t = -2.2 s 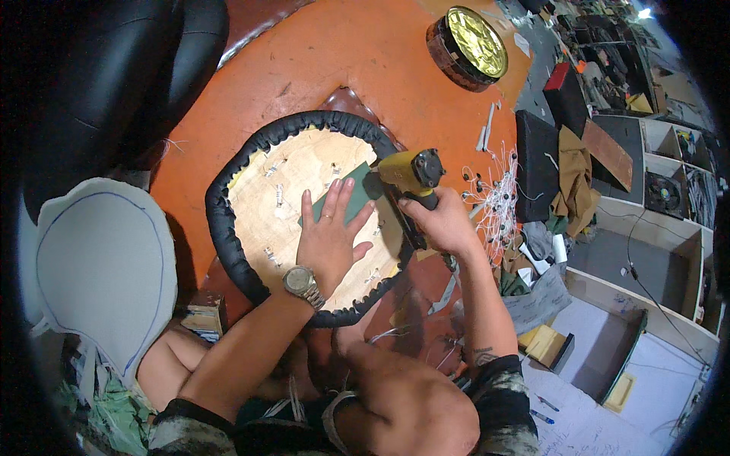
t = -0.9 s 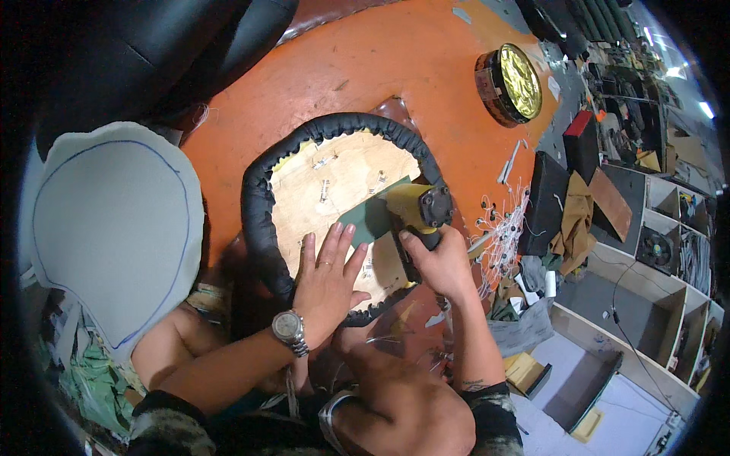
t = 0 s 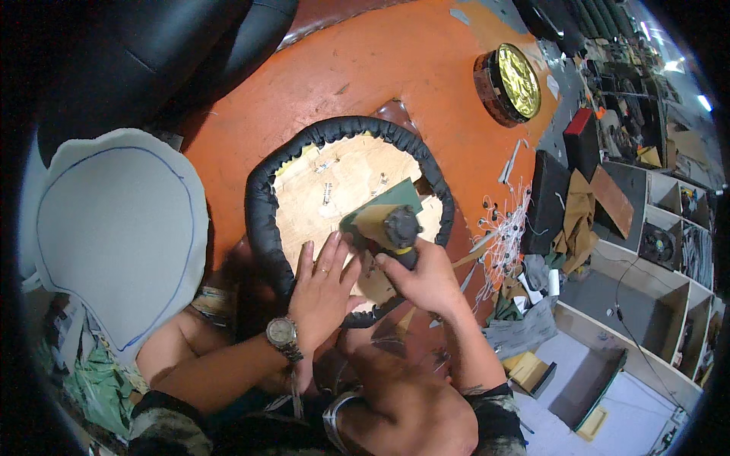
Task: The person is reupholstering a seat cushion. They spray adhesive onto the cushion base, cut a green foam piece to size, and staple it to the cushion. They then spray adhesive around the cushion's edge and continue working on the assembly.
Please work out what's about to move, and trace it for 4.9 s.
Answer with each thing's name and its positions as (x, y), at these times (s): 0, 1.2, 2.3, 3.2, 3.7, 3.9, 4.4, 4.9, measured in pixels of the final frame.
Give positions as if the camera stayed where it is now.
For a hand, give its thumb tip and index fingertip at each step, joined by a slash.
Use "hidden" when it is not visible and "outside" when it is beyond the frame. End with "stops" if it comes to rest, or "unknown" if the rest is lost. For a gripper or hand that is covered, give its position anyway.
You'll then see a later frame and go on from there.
yellow and black staple gun: (386, 231) (440, 250) (432, 240) (391, 272) (434, 262) (441, 255) (403, 246) (401, 244)
left hand: (362, 299)/(355, 258) (356, 239)/(358, 234) (344, 274)/(352, 248) (336, 281)/(345, 247) (331, 248)/(354, 227) (322, 249)/(346, 228) (325, 249)/(343, 233) (266, 150)/(263, 143)
right hand: (382, 260)/(392, 247) (429, 268)/(430, 258) (424, 261)/(424, 253) (388, 297)/(394, 294) (448, 290)/(442, 250) (463, 261)/(436, 238) (427, 244)/(397, 229) (423, 252)/(396, 228)

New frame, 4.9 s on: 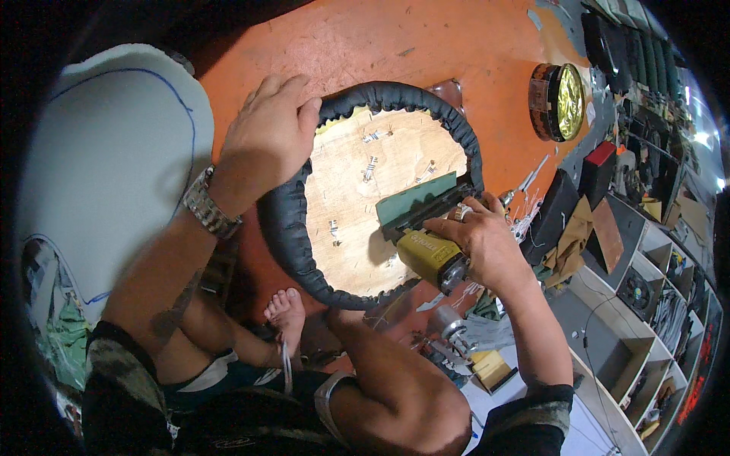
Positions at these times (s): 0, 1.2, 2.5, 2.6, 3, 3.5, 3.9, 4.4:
yellow and black staple gun: (431, 239) (434, 229) (489, 255) (478, 256) (466, 252) (465, 248) (465, 249) (456, 253)
left hand: (309, 99)/(304, 88) (315, 100)/(307, 125) (379, 235)/(400, 189) (381, 249)/(404, 204) (391, 256)/(414, 215) (391, 257)/(413, 221) (394, 254)/(412, 219) (379, 290)/(392, 247)
right hand: (451, 253)/(430, 222) (458, 242)/(434, 212) (482, 270)/(481, 262) (471, 269)/(468, 262) (454, 265)/(451, 259) (454, 261)/(452, 255) (451, 259)/(450, 254) (440, 271)/(441, 261)

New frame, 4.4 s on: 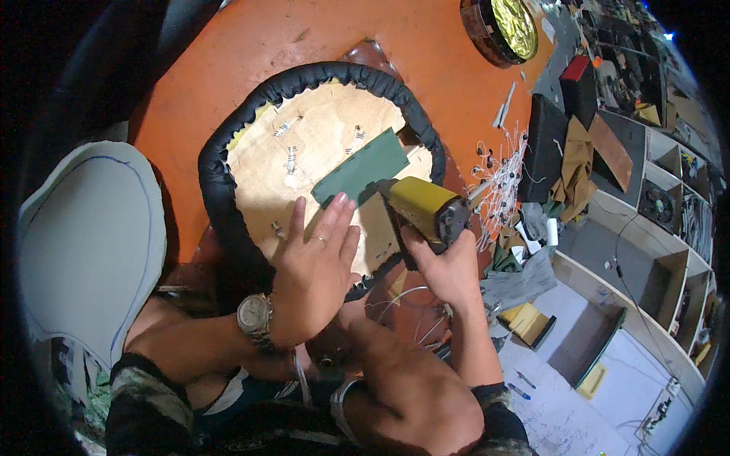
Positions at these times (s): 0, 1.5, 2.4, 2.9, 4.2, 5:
yellow and black staple gun: (423, 214) (433, 193) (419, 210) (415, 217) hidden hidden
left hand: (354, 277)/(353, 229) (356, 269)/(368, 223) (355, 286)/(367, 240) (353, 379)/(340, 372) (104, 295)/(100, 271) outside
right hand: (410, 239)/(411, 228) (427, 212)/(432, 205) (409, 233)/(414, 229) (407, 241)/(411, 237) (376, 354)/(397, 333) (412, 330)/(407, 339)

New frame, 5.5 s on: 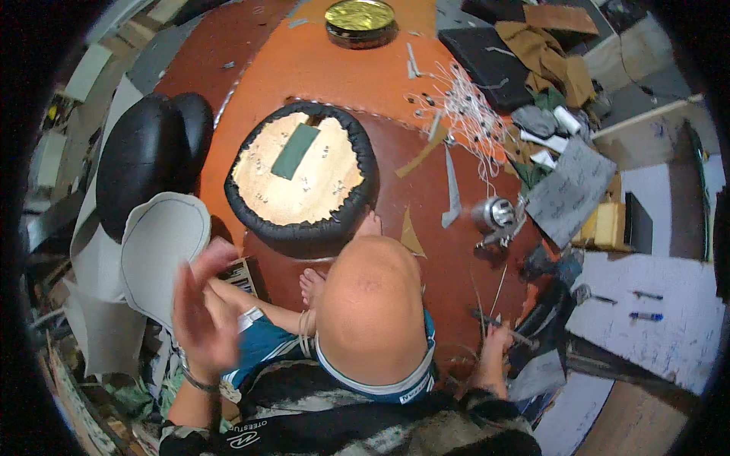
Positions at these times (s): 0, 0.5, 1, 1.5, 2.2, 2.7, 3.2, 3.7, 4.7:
metal hammer with black grip: (505, 331) (458, 204) (343, 188) (338, 195) (350, 185) (358, 199) (365, 153) (346, 158) (355, 156)
left hand: (223, 307)/(192, 259) (207, 302)/(186, 306) (204, 292)/(182, 296) (204, 296)/(181, 295) stops
right hand: (509, 320)/(507, 325) (451, 231)/(459, 218) (365, 206)/(345, 183) (382, 210)/(354, 192) (378, 210)/(354, 185) (393, 219)/(372, 196) (374, 186)/(367, 157) (375, 184)/(362, 160) (377, 183)/(369, 156)

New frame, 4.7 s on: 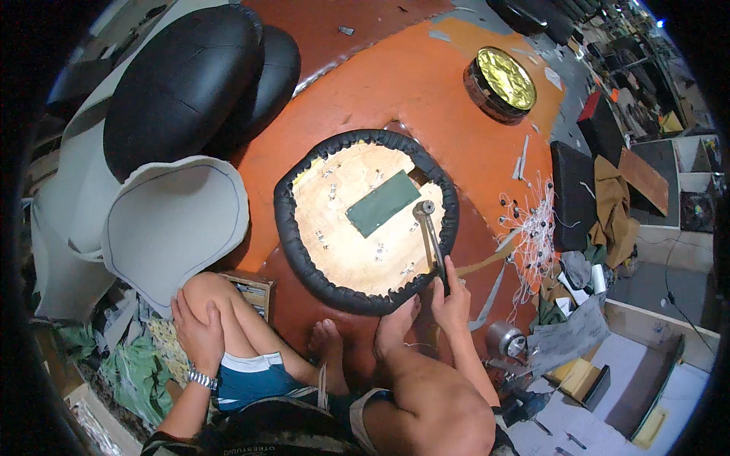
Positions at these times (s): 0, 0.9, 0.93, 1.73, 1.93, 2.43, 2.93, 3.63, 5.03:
round seat cushion with black cover and plywood base: (366, 220) (366, 220) (366, 220) (366, 220) (366, 220) (403, 200) stops
metal hammer with black grip: (435, 241) (415, 212) (428, 214) (420, 316) hidden hidden hidden hidden hidden
silver spray gun with canister: (509, 347) (509, 347) (509, 347) (509, 347) (509, 347) (509, 347) (506, 332) (473, 287) (451, 303)
left hand: (208, 305)/(178, 290) (208, 309)/(178, 292) (207, 309)/(178, 292) (224, 303)/(198, 282) (312, 294)/(309, 289) (417, 267)/(423, 276) outside (203, 314)/(204, 294) (194, 307)/(199, 292)
right hand: (440, 279)/(449, 251) (426, 260)/(440, 228) (434, 266)/(447, 238) (416, 341)/(423, 341) (415, 384)/(425, 380) (475, 361)/(490, 362) (520, 339)/(513, 332) (472, 297)/(483, 282) (456, 308)/(463, 291)

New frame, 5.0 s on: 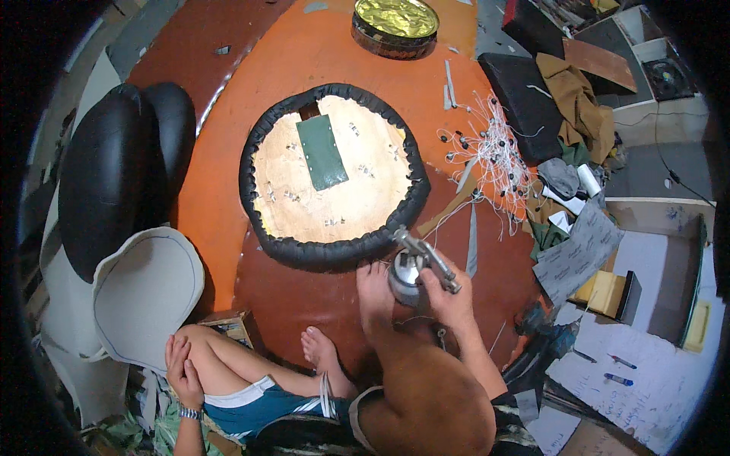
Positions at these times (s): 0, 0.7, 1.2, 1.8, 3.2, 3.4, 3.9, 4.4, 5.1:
round seat cushion with black cover and plywood base: (333, 174) (333, 174) (333, 174) (333, 174) (275, 145) (275, 158) (279, 159) (300, 162) (341, 170)
silver spray gun with canister: (416, 268) (420, 273) (456, 229) (395, 283) (444, 254) (425, 224) (406, 230) (393, 266) (439, 267)
left hand: (187, 360)/(187, 345) (187, 361)/(188, 345) (186, 361)/(187, 346) (186, 359)/(189, 347) (212, 206)/(220, 199) (201, 211)/(219, 192) (193, 216)/(222, 188) (227, 236)/(265, 204) (328, 243)/(359, 229)
right hand: (422, 272)/(425, 250) (428, 280)/(429, 253) (459, 239)/(463, 222) (402, 297)/(400, 273) (457, 265)/(460, 242) (432, 233)/(436, 209) (411, 241)/(416, 216) (404, 285)/(405, 252) (446, 278)/(454, 255)

